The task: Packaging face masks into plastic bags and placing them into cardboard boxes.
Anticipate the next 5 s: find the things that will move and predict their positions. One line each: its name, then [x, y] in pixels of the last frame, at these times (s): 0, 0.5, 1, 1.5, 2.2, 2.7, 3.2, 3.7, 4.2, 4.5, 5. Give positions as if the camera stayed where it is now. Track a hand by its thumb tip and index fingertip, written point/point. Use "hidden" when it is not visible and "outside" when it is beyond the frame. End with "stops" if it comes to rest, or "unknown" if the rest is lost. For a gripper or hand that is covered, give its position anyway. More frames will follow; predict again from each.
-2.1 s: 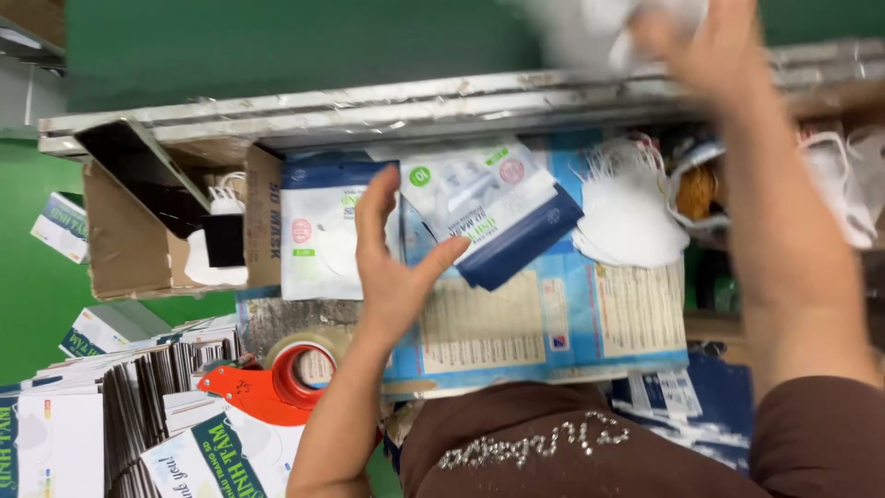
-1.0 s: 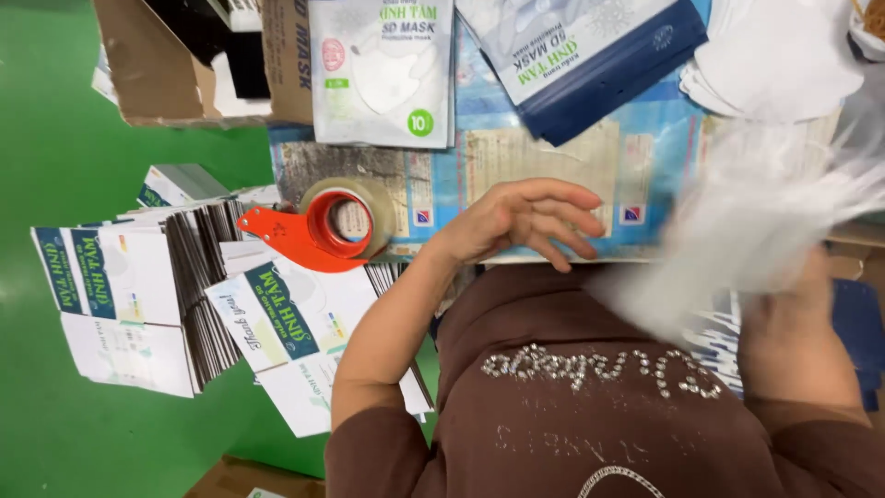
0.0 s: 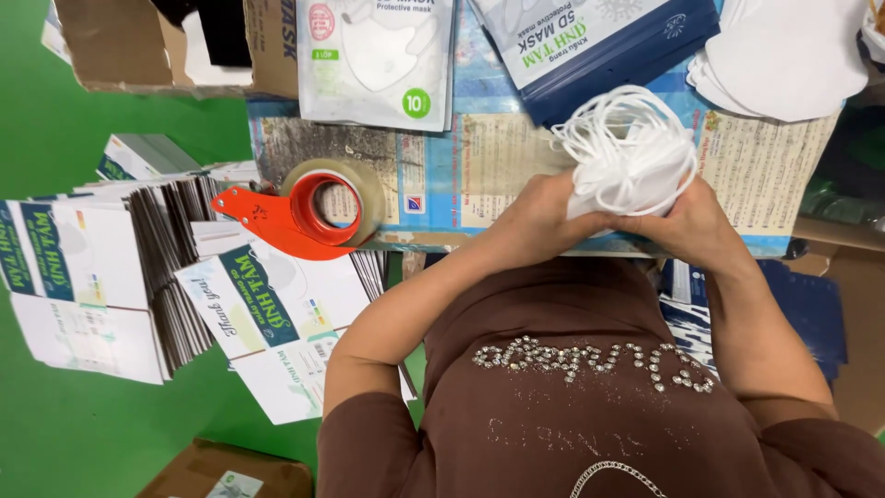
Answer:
stack of white face masks: [625, 163] [788, 265] [648, 142] [643, 196] [749, 57] [734, 72] [746, 95] [668, 187] hidden hidden hidden
blue and white plastic mask bag: [595, 39] [595, 39] [595, 39] [595, 39] [578, 20] [536, 8] outside [564, 133] [611, 221] [598, 204] [582, 247]
left hand: [612, 219]/[615, 181] [585, 196]/[632, 219] [611, 215]/[616, 195] [593, 197]/[604, 167] [575, 68]/[584, 54] [576, 71]/[584, 53] [643, 75]/[648, 54] [657, 207]/[660, 176] [707, 217]/[735, 123] [699, 222]/[715, 162] [680, 239]/[654, 221]
right hand: [613, 219]/[625, 161] [724, 178]/[719, 138] [656, 203]/[662, 167] [615, 185]/[628, 150] [715, 75]/[694, 61] [660, 102]/[665, 68] [651, 120]/[660, 78] [630, 202]/[631, 168] [686, 225]/[676, 207] [654, 201]/[678, 182] [661, 223]/[683, 140]

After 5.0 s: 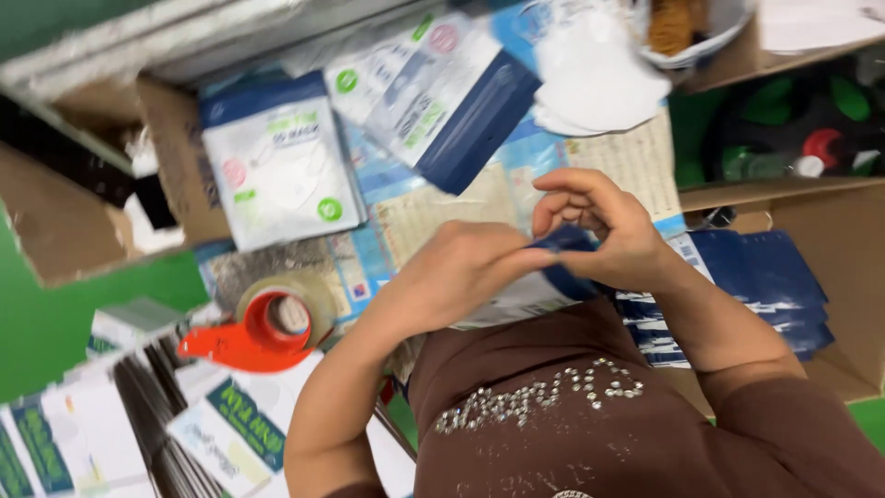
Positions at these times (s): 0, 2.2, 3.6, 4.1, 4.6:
blue and white plastic mask bag: [526, 284] [253, 164] stops
stack of white face masks: hidden hidden [498, 274] [558, 254] [503, 261]
left hand: [551, 273]/[533, 261] [335, 188]/[279, 146] [474, 277]/[472, 242] [366, 228]/[457, 244] [482, 258]/[482, 240]

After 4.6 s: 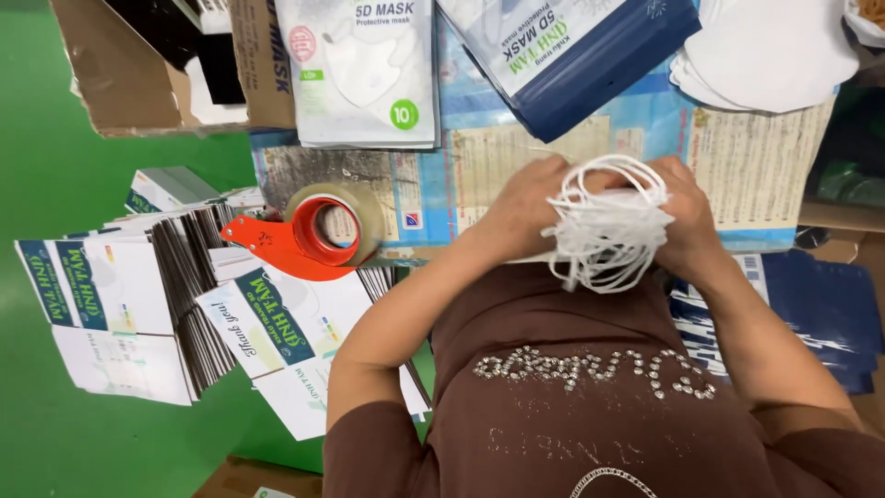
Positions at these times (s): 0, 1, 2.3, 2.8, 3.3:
stack of white face masks: [608, 228] [715, 104] hidden hidden hidden
blue and white plastic mask bag: [567, 44] [537, 4] [569, 197] [613, 234] [583, 238]
left hand: [585, 219]/[596, 199] [574, 64]/[583, 46] [697, 272]/[709, 226] [672, 205]/[708, 156] [679, 194]/[683, 179]
right hand: [607, 212]/[610, 182] [660, 134]/[658, 96] [647, 229]/[651, 203] [691, 221]/[677, 205] [628, 219]/[625, 206]

